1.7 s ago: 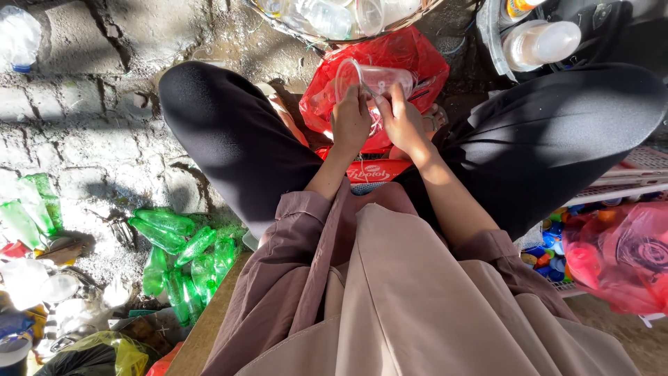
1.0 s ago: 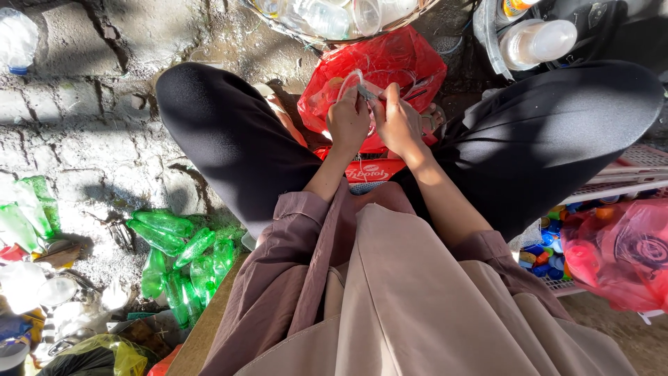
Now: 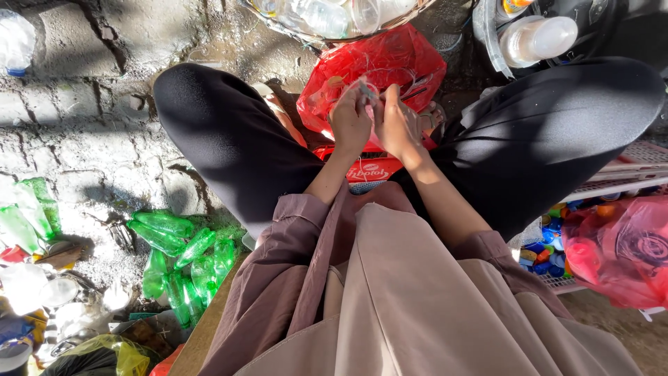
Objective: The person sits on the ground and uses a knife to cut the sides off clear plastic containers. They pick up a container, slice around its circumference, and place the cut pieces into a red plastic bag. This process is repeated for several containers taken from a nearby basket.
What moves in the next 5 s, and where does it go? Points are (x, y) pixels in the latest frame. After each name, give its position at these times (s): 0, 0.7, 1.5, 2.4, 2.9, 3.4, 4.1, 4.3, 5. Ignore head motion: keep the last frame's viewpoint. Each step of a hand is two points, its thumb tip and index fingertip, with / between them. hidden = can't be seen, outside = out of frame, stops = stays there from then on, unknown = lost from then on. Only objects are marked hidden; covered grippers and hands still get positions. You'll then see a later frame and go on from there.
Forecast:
red utility knife: (376, 97) (370, 98) (376, 98) (372, 98) (369, 99) (389, 88) (389, 82) (391, 90) (410, 108)
clear plastic cup: (367, 102) (353, 107) (356, 105) (350, 104) (351, 105) (359, 104) (373, 106) stops
left hand: (364, 97)/(368, 90) (363, 103)/(366, 97) (362, 101)/(365, 91) (356, 99)/(358, 89) (358, 102)/(365, 92) (361, 109)/(370, 97) (377, 107)/(385, 97) (369, 101)/(373, 90) (352, 89)/(350, 78)
right hand: (376, 100)/(383, 101) (371, 95)/(378, 104) (379, 102)/(384, 106) (375, 102)/(381, 104) (372, 97)/(379, 103) (391, 84)/(395, 92) (396, 78)/(395, 91) (393, 86)/(396, 89) (385, 105)/(396, 96)

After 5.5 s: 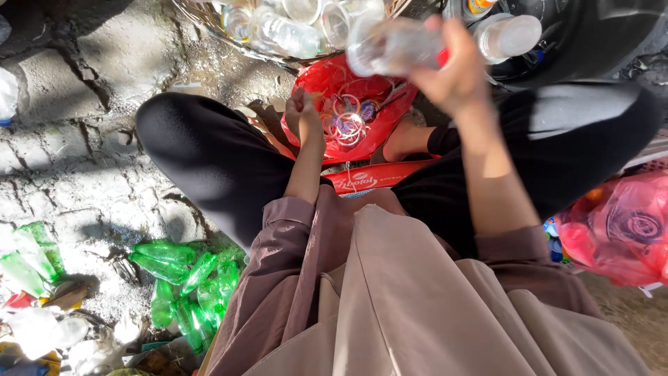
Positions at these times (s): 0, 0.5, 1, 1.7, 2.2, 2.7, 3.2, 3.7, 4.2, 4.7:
red utility knife: (444, 54) (543, 39) (547, 6) outside (476, 93) (393, 79) (389, 87) (417, 59) (407, 87) (359, 126)
clear plastic cup: (395, 49) (508, 28) (524, 15) (502, 35) stops
clear plastic cup with white lettering: (285, 34) (285, 34) (285, 34) (285, 34) (294, 39) (319, 45) (315, 83) (260, 49) (335, 109) (323, 109)
clear plastic cup: hidden hidden hidden hidden (306, 39) (331, 59) (319, 94) (333, 24) (268, 55) (268, 55)
left hand: (305, 95)/(303, 89) (321, 94)/(311, 88) (326, 104)/(316, 99) (303, 53)/(291, 41) (262, 26)/(267, 31) (293, 45)/(290, 48) (275, 66)/(280, 77) (236, 65)/(239, 68) (302, 110)/(305, 106) (334, 111)/(333, 110)
right hand: (399, 69)/(429, 34) (510, 45)/(544, 9) (522, 23)/outside outside (459, 78)/(460, 66) (354, 74)/(370, 38) (343, 100)/(354, 75) (382, 37)/(405, 13) (394, 52)/(405, 52) (355, 125)/(360, 119)

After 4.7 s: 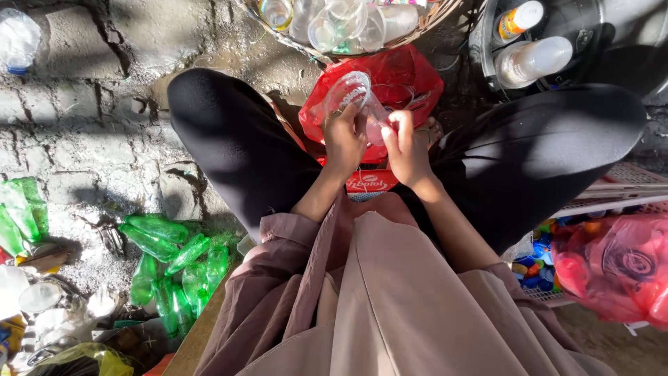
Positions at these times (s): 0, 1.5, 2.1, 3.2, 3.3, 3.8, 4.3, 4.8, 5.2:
red utility knife: (388, 127) (381, 105) (376, 107) (377, 111) (377, 111) (384, 100) (380, 105) (376, 112) (377, 111)
clear plastic cup with white lettering: (358, 104) (356, 110) (362, 112) (355, 111) (358, 111) (369, 116) (358, 113) (362, 115) (366, 120)
left hand: (366, 109)/(365, 108) (372, 121)/(368, 119) (365, 114)/(368, 109) (363, 111)/(368, 113) (360, 110)/(366, 110) (370, 120)/(378, 114) (364, 114)/(368, 121) stops
right hand: (386, 126)/(391, 122) (382, 99)/(381, 109) (377, 111)/(384, 109) (375, 113)/(382, 111) (376, 114)/(383, 111) (384, 93)/(387, 101) (378, 111)/(381, 108) (374, 114)/(384, 114) (375, 113)/(382, 116)

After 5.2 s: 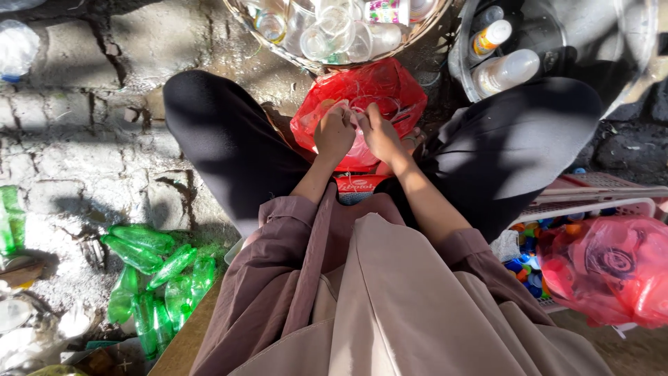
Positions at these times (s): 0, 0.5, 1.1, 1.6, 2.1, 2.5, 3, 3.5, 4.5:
clear plastic cup with white lettering: (350, 123) (349, 125) (342, 112) (340, 120) (331, 113) (335, 114) (344, 121) (334, 115) (340, 114)
left hand: (348, 119)/(354, 124) (354, 132)/(360, 119) (344, 108)/(351, 114) (344, 116)/(348, 117) (345, 121)/(342, 116) (342, 117)/(346, 121) (345, 127)/(350, 115) (342, 118)/(345, 114) (344, 119)/(351, 113)
right hand: (358, 117)/(364, 120) (360, 119)/(364, 122) (364, 116)/(366, 115) (358, 112)/(365, 111) (354, 108)/(354, 115) (355, 118)/(359, 120) (368, 104)/(370, 113) (354, 120)/(344, 97) (356, 116)/(349, 95)

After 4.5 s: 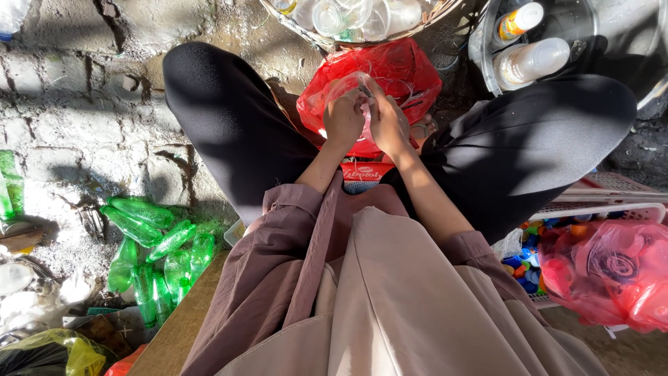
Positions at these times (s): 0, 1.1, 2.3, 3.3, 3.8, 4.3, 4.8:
left hand: (357, 104)/(365, 97) (357, 101)/(361, 99) (366, 110)/(363, 105) (366, 115)/(367, 111) (365, 102)/(363, 100) (362, 106)/(364, 108) (368, 108)/(368, 103)
right hand: (371, 101)/(365, 78) (366, 105)/(359, 89) (371, 99)/(360, 93) (374, 104)/(366, 92) (366, 97)/(354, 96) (368, 100)/(360, 89) (378, 92)/(363, 84)

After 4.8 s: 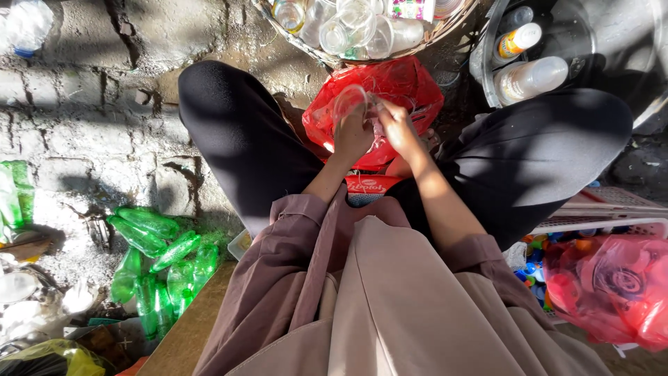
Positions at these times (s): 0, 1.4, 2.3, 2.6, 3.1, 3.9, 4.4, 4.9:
red utility knife: (374, 107) (369, 107) (369, 104) (382, 96) (367, 109) (367, 111) (387, 100) (394, 102)
clear plastic cup with white lettering: (358, 110) (355, 110) (355, 109) (366, 117) (351, 113) (351, 110) (368, 122) (363, 113)
left hand: (370, 121)/(371, 116) (365, 121)/(368, 119) (363, 122)/(370, 116) (368, 132)/(378, 124) (364, 125)/(365, 120) (364, 120)/(362, 117) (373, 141)/(380, 132) (378, 127)/(379, 118)
right hand: (380, 105)/(366, 97) (374, 114)/(365, 98) (375, 111)/(364, 98) (387, 100)/(377, 97) (373, 115)/(361, 106) (370, 114)/(358, 109) (387, 95)/(375, 97) (382, 109)/(388, 105)

